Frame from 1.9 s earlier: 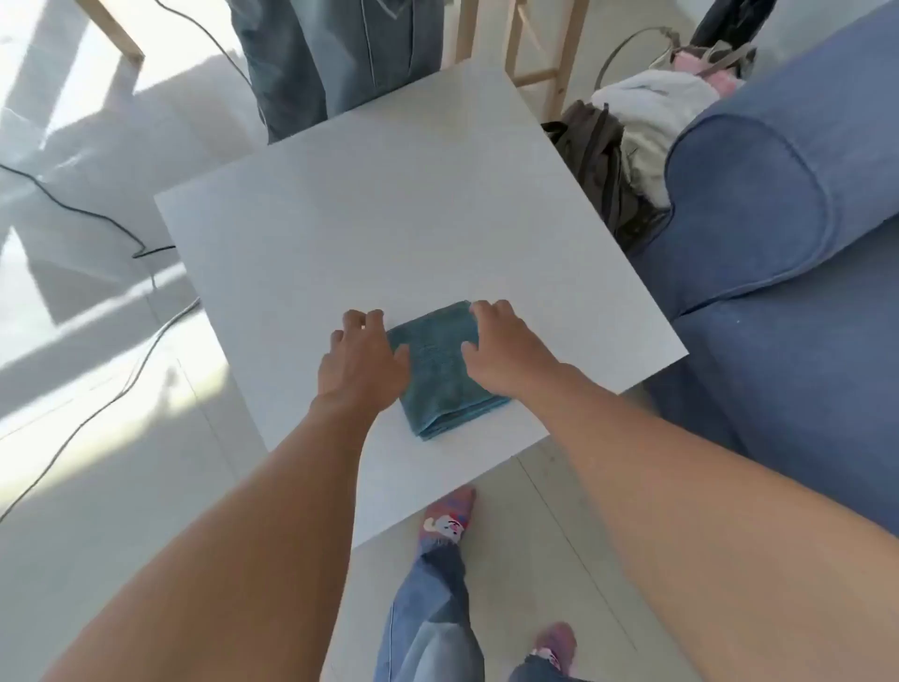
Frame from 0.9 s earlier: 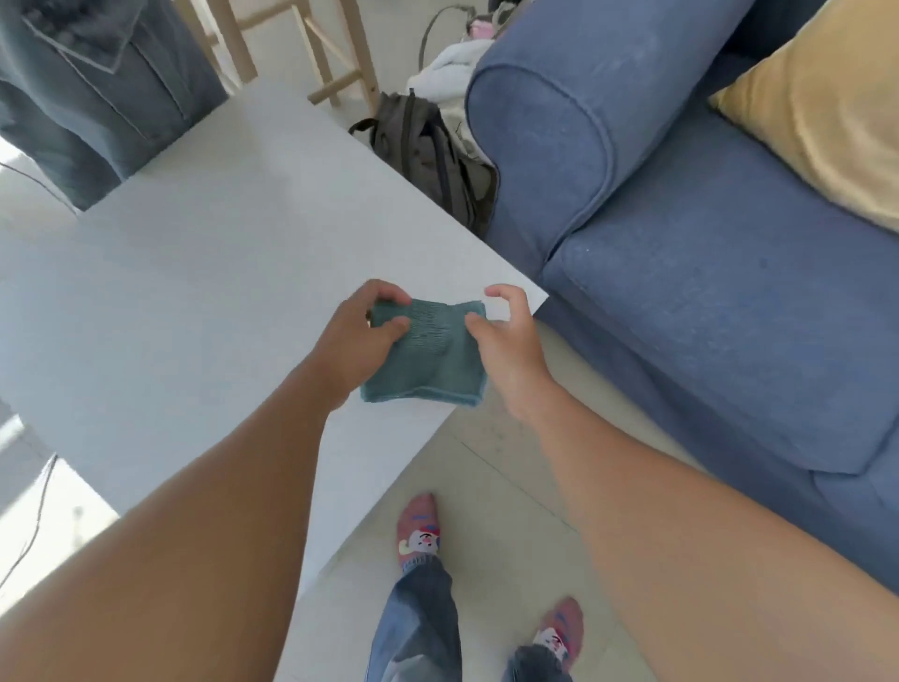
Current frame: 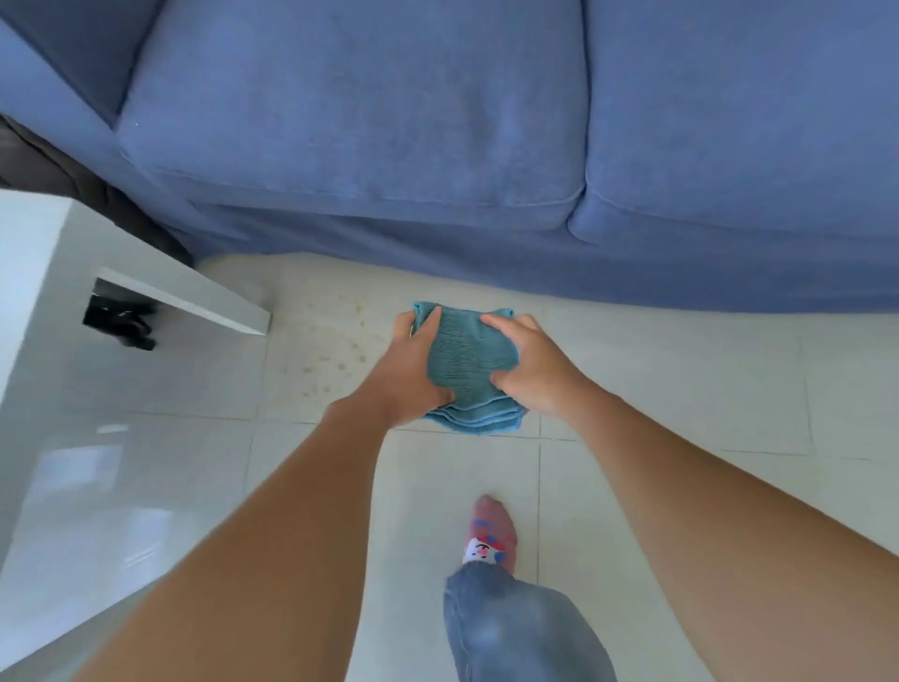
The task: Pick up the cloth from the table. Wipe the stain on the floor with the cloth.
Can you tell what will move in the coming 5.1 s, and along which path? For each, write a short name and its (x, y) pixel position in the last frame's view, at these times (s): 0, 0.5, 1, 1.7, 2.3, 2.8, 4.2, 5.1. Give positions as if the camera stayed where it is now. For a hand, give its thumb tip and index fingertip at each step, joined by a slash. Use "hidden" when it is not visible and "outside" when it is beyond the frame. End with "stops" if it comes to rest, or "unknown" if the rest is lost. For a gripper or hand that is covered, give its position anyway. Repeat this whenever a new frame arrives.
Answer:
folded teal cloth: (468, 366) (488, 394) (493, 402) (493, 401) (485, 406) (491, 401) (496, 369) (478, 336)
left hand: (452, 393)/(432, 304) (477, 412)/(478, 366) (484, 416)/(480, 373) (433, 440)/(370, 418) (429, 434)/(365, 417) stops
right hand: (501, 371)/(483, 311) (510, 401)/(502, 364) (513, 412)/(510, 379) (477, 406)/(489, 375) (470, 414)/(474, 384) (476, 408)/(482, 378) (479, 378)/(497, 343) (461, 345)/(467, 310)

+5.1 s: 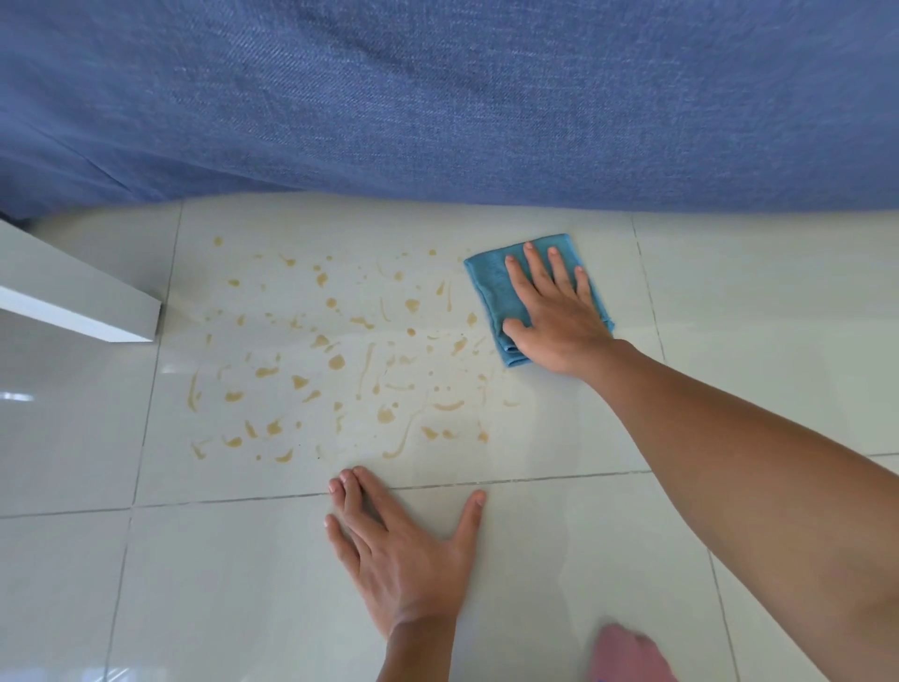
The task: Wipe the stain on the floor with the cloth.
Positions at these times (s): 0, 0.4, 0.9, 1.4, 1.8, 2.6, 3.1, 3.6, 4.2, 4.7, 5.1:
folded teal cloth: (538, 298) (574, 382) (568, 355) (501, 279) (511, 311) (527, 340) (461, 269) (428, 283) (529, 357) (526, 382) (526, 388)
left hand: (479, 495)/(350, 475) (481, 500)/(351, 480) (424, 505)/(289, 493) (424, 502)/(289, 486) (417, 502)/(286, 490) (422, 502)/(292, 489) (425, 503)/(299, 484) (422, 504)/(297, 483) (421, 502)/(293, 488) (416, 506)/(294, 487) (318, 519)/(197, 513)
right hand: (510, 318)/(512, 256) (537, 398)/(563, 335) (530, 374)/(559, 308) (492, 309)/(472, 246) (480, 335)/(495, 272) (490, 374)/(508, 296) (452, 310)/(432, 240) (418, 320)/(399, 250) (500, 391)/(510, 310) (483, 422)/(509, 334) (480, 429)/(512, 338)

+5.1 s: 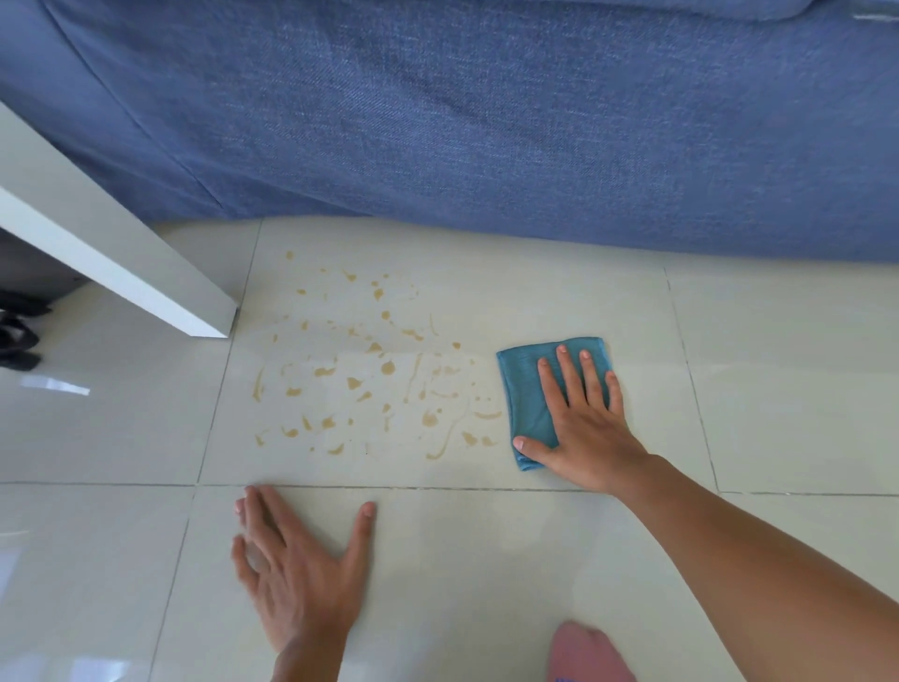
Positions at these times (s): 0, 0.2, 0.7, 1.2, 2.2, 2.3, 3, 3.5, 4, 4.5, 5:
folded teal cloth: (559, 402) (544, 405) (496, 356) (422, 302) (467, 405) (453, 390) (408, 320) (373, 284) (318, 270) (345, 273) (329, 282)
left hand: (364, 507)/(253, 494) (357, 506)/(250, 495) (357, 506)/(254, 494) (360, 507)/(263, 492) (356, 507)/(256, 497) (358, 507)/(258, 497) (325, 507)/(222, 461) (318, 494)/(226, 447) stops
right hand: (515, 437)/(546, 357) (497, 441)/(534, 360) (458, 402)/(474, 318) (401, 315)/(393, 271) (425, 437)/(442, 362) (411, 420)/(427, 347) (380, 351)/(379, 286) (376, 300)/(335, 251) (325, 283)/(271, 242) (342, 266)/(318, 244) (319, 283)/(293, 251)

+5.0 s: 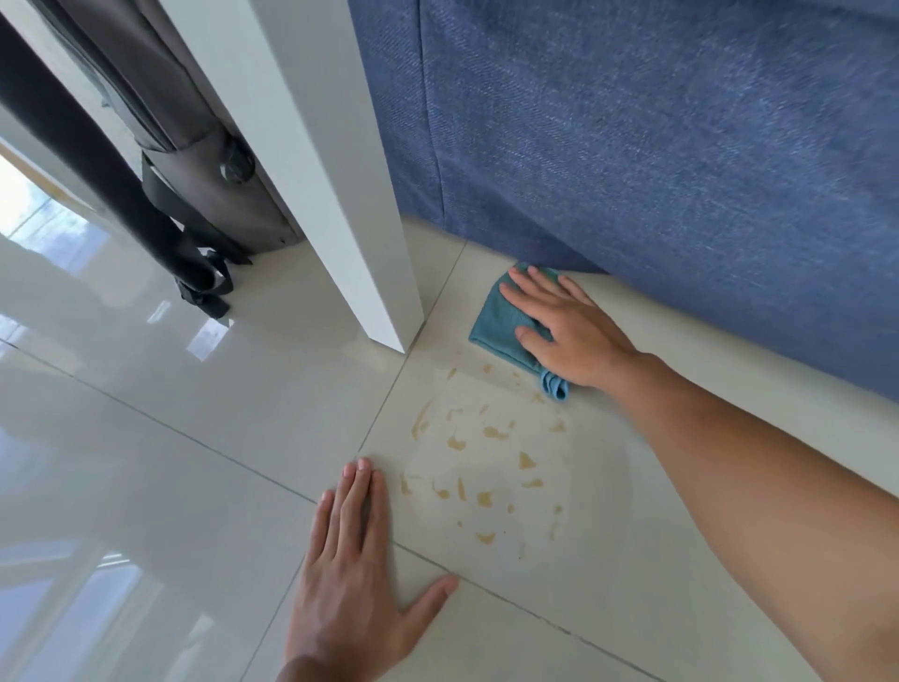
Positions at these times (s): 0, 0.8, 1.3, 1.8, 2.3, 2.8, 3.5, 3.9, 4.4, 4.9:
folded teal cloth: (532, 329) (571, 366) (519, 382) (594, 456) (595, 512) (487, 430) (481, 440) (505, 472) (600, 575) (594, 501)
left hand: (453, 580)/(374, 480) (456, 581)/(371, 475) (454, 580)/(370, 475) (457, 582)/(369, 471) (431, 622)/(337, 500) (429, 620)/(339, 502) (433, 624)/(336, 501) (425, 621)/(331, 504) (427, 627)/(334, 507) (432, 626)/(343, 501)
right hand: (522, 326)/(504, 281) (562, 373)/(545, 311) (503, 387)/(474, 342) (567, 445)/(588, 390) (553, 506)/(588, 439) (473, 439)/(431, 381) (438, 440)/(452, 374) (451, 478)/(483, 402) (539, 564)/(587, 491) (541, 487)/(585, 425)

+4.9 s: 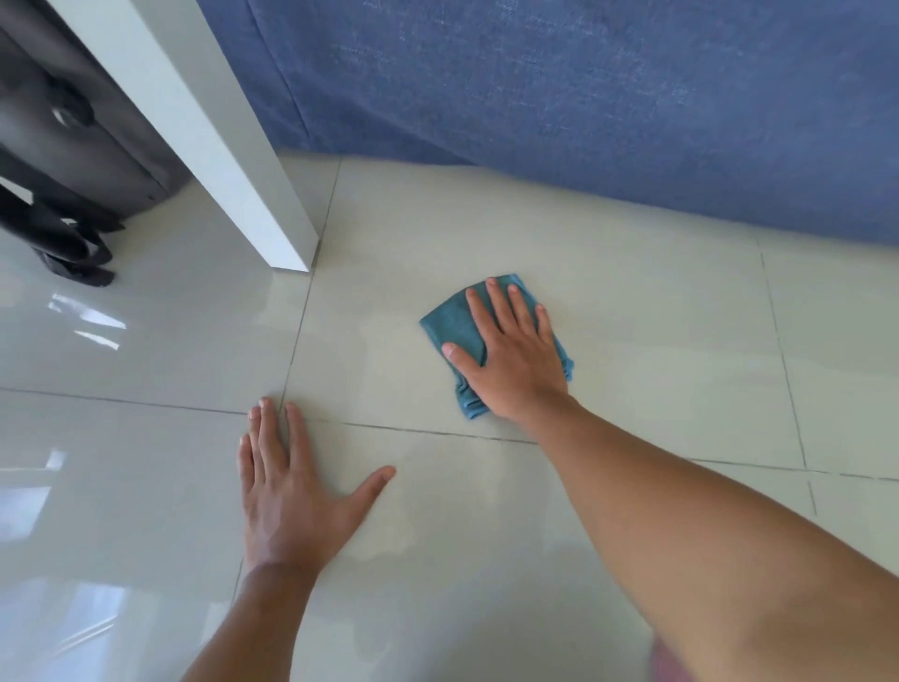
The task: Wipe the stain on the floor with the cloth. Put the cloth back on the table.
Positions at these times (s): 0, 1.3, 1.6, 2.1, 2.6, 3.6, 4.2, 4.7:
folded teal cloth: (496, 343) (563, 470) (587, 545) (560, 533) (589, 523) (534, 384) (534, 390) (585, 365)
left hand: (389, 469)/(285, 407) (442, 554)/(348, 458) (450, 560)/(355, 472) (447, 559)/(356, 472) (446, 558)/(357, 473) (431, 522)/(356, 454) (475, 350)/(465, 340) (498, 313)/(484, 298)
right hand: (452, 343)/(476, 289) (514, 485)/(534, 409) (571, 599)/(528, 519) (520, 559)/(507, 485) (548, 542)/(555, 469) (511, 363)/(513, 339) (559, 349)/(551, 347) (645, 311)/(633, 296)

